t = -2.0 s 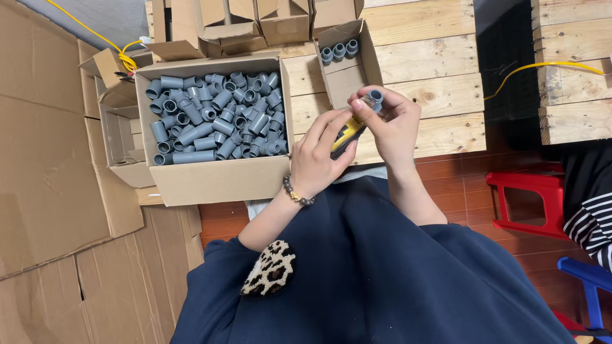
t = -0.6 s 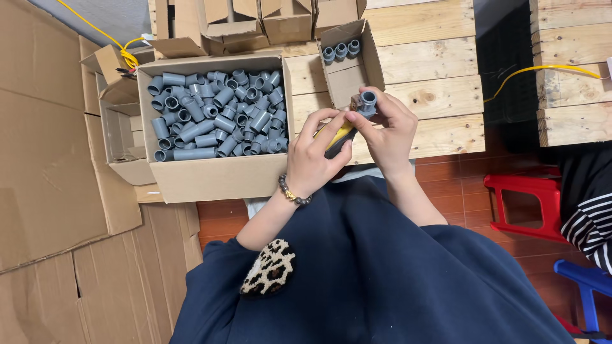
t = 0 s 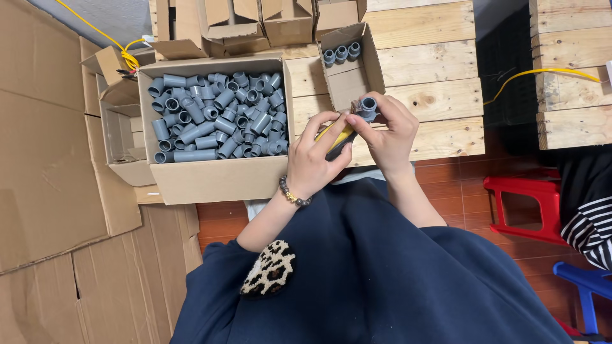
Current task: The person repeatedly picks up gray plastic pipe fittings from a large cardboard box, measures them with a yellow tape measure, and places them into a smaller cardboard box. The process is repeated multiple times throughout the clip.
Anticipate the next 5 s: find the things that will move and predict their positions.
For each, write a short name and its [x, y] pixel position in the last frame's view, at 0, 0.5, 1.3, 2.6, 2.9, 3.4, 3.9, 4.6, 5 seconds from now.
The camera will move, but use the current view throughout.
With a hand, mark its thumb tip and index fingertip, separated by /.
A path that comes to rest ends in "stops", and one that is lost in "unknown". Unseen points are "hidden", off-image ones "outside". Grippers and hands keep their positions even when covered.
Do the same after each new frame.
yellow and black tape measure: [336, 141] [334, 141] [336, 143] [344, 152] [345, 149] [346, 143] [345, 144] [338, 150] [277, 136]
gray plastic pipe fitting: [367, 108] [366, 109] [365, 113] [378, 113] [376, 112] [375, 107] [373, 109] [361, 120] [367, 132]
left hand: [346, 143]/[349, 115] [346, 143]/[349, 115] [346, 147]/[350, 121] [351, 163]/[363, 144] [352, 163]/[365, 145] [353, 155]/[364, 139] [353, 151]/[361, 125] [347, 153]/[346, 133] [284, 136]/[273, 118]
right hand: [345, 113]/[363, 97] [351, 115]/[362, 101] [347, 118]/[357, 108] [362, 109]/[360, 113] [360, 111]/[360, 111] [366, 104]/[361, 109] [362, 103]/[358, 110] [344, 120]/[352, 120] [363, 133]/[358, 130]

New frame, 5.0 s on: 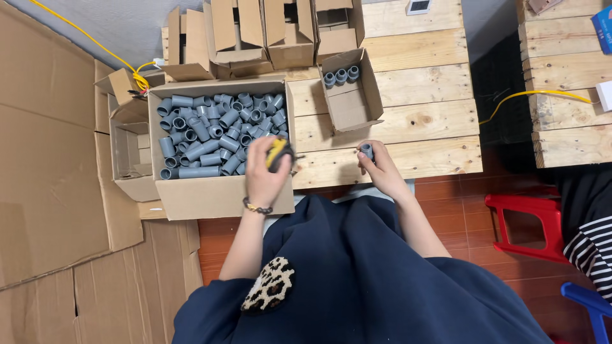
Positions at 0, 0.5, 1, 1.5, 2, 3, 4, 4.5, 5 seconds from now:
yellow and black tape measure: [279, 155] [249, 157] [248, 156] [249, 156] [248, 158] [232, 161] stops
gray plastic pipe fitting: [366, 151] [348, 84] [332, 89] stops
left hand: [286, 155]/[275, 137] [251, 153]/[227, 143] [250, 154]/[231, 141] [251, 154]/[233, 140] [249, 156]/[229, 141] [219, 160]/[218, 147] stops
right hand: [362, 152]/[358, 149] [339, 91]/[345, 76] [338, 93]/[334, 85] [340, 92]/[335, 82] [345, 91]/[339, 82] [265, 127]/[257, 113] [261, 118]/[237, 111] [247, 109]/[246, 108] [269, 115]/[256, 98]

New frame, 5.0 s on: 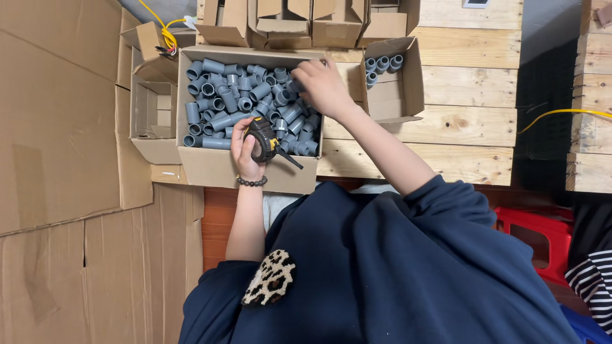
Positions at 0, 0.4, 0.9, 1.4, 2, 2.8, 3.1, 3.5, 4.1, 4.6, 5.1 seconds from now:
yellow and black tape measure: [261, 140] [275, 136] [360, 149] [376, 156] [373, 157] [376, 152] [388, 149] [395, 155] [398, 155] [391, 151] [387, 152]
gray plastic pipe fitting: [295, 86] [349, 104] [392, 143] [402, 146] [404, 146] [406, 132] [413, 128] [430, 133] [440, 124] [429, 114] [427, 117]
left hand: [251, 136]/[250, 122] [268, 131]/[264, 118] [371, 156]/[368, 137] [385, 163]/[394, 156] [381, 165]/[389, 159] [383, 158]/[393, 148] [395, 157]/[404, 144] [404, 160]/[412, 143] [403, 165]/[408, 138] [395, 158]/[401, 129] [398, 156]/[398, 130]
right hand: [304, 96]/[295, 76] [350, 101]/[345, 94] [391, 149]/[391, 130] [400, 153]/[400, 135] [405, 151]/[403, 132] [411, 137]/[402, 117] [424, 134]/[412, 108] [420, 133]/[417, 119] [431, 124]/[428, 113] [419, 115]/[413, 107] [410, 117]/[412, 109]

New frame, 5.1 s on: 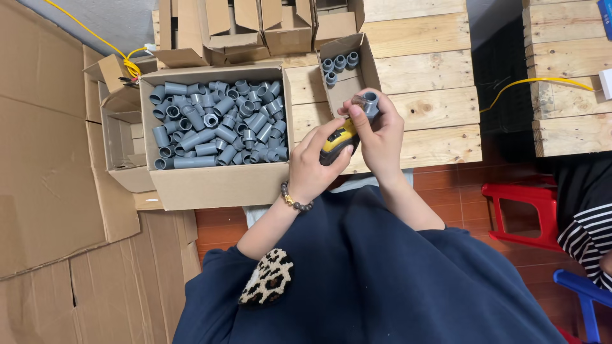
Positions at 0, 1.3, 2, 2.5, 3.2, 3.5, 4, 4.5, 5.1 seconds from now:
yellow and black tape measure: [338, 142] [329, 147] [324, 152] [330, 153] [333, 149] [336, 152] [335, 157] [333, 166] [335, 167]
gray plastic pipe fitting: [369, 103] [356, 119] [357, 129] [367, 116] [369, 112] [371, 116] [370, 124] [371, 148] [376, 151]
left hand: [350, 145]/[344, 119] [336, 151]/[341, 121] [332, 160]/[340, 134] [337, 159]/[343, 131] [340, 157]/[342, 125] [345, 160]/[346, 128] [343, 163]/[344, 133] [341, 174]/[343, 151] [343, 175]/[346, 156]
right hand: [353, 106]/[355, 97] [355, 123]/[343, 107] [345, 139]/[334, 121] [360, 112]/[349, 115] [364, 109]/[354, 111] [365, 111]/[355, 113] [363, 122]/[352, 123] [355, 156]/[350, 147] [356, 156]/[350, 146]

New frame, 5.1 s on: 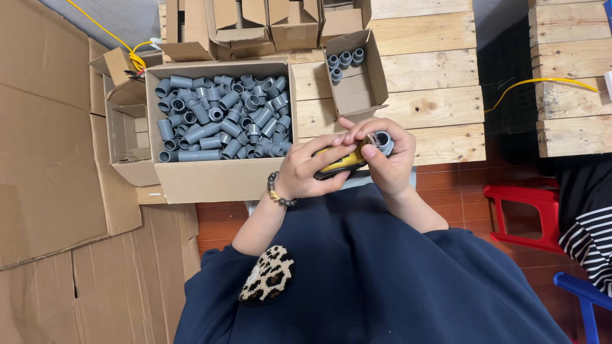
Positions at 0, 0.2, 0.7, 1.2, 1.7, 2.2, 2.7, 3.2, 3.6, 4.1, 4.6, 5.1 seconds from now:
yellow and black tape measure: [339, 160] [340, 160] [343, 159] [342, 155] [295, 144] [242, 137] [231, 141] [234, 143] [234, 143] [232, 144] [226, 144] [227, 143]
gray plastic pipe fitting: [382, 142] [384, 143] [384, 140] [380, 132] [384, 118] [378, 79] [348, 68] stops
left hand: [347, 168]/[351, 148] [349, 168]/[354, 147] [349, 169]/[357, 149] [349, 165]/[353, 140] [304, 149]/[297, 124] [242, 132]/[227, 116] [230, 139]/[218, 121] [232, 139]/[220, 122] [233, 140]/[221, 123] [229, 143]/[220, 124] stops
right hand: [362, 147]/[356, 138] [364, 147]/[361, 138] [376, 142]/[371, 132] [381, 133]/[362, 126] [387, 109]/[373, 114] [373, 85]/[375, 67] [347, 71]/[351, 57] [352, 73]/[351, 63] [350, 75]/[351, 63] [344, 64]/[340, 52] [272, 97]/[266, 84] [266, 102]/[253, 89]

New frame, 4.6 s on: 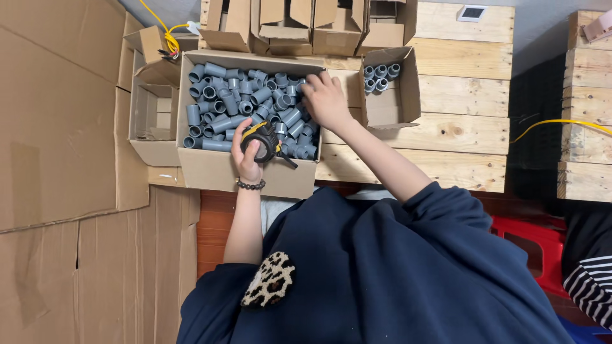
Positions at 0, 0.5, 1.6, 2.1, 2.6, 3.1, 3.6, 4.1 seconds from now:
yellow and black tape measure: [260, 142] [260, 142] [284, 142] [374, 154] [385, 162] [384, 163] [390, 176] [391, 170]
gray plastic pipe fitting: hidden [289, 96] [371, 123] [411, 141] [417, 156] [418, 163] [423, 158] [438, 154]
left hand: [262, 141]/[253, 119] [261, 141]/[254, 119] [284, 139]/[277, 117] [382, 165]/[382, 128] [392, 174]/[392, 145] [390, 176]/[394, 149] [395, 187]/[402, 162] [398, 179]/[415, 155]
right hand: [306, 101]/[303, 88] [298, 104]/[288, 90] [374, 134]/[364, 113] [400, 154]/[412, 126] [405, 165]/[420, 138] [405, 174]/[413, 151] [420, 170]/[421, 145] [443, 168]/[430, 139]

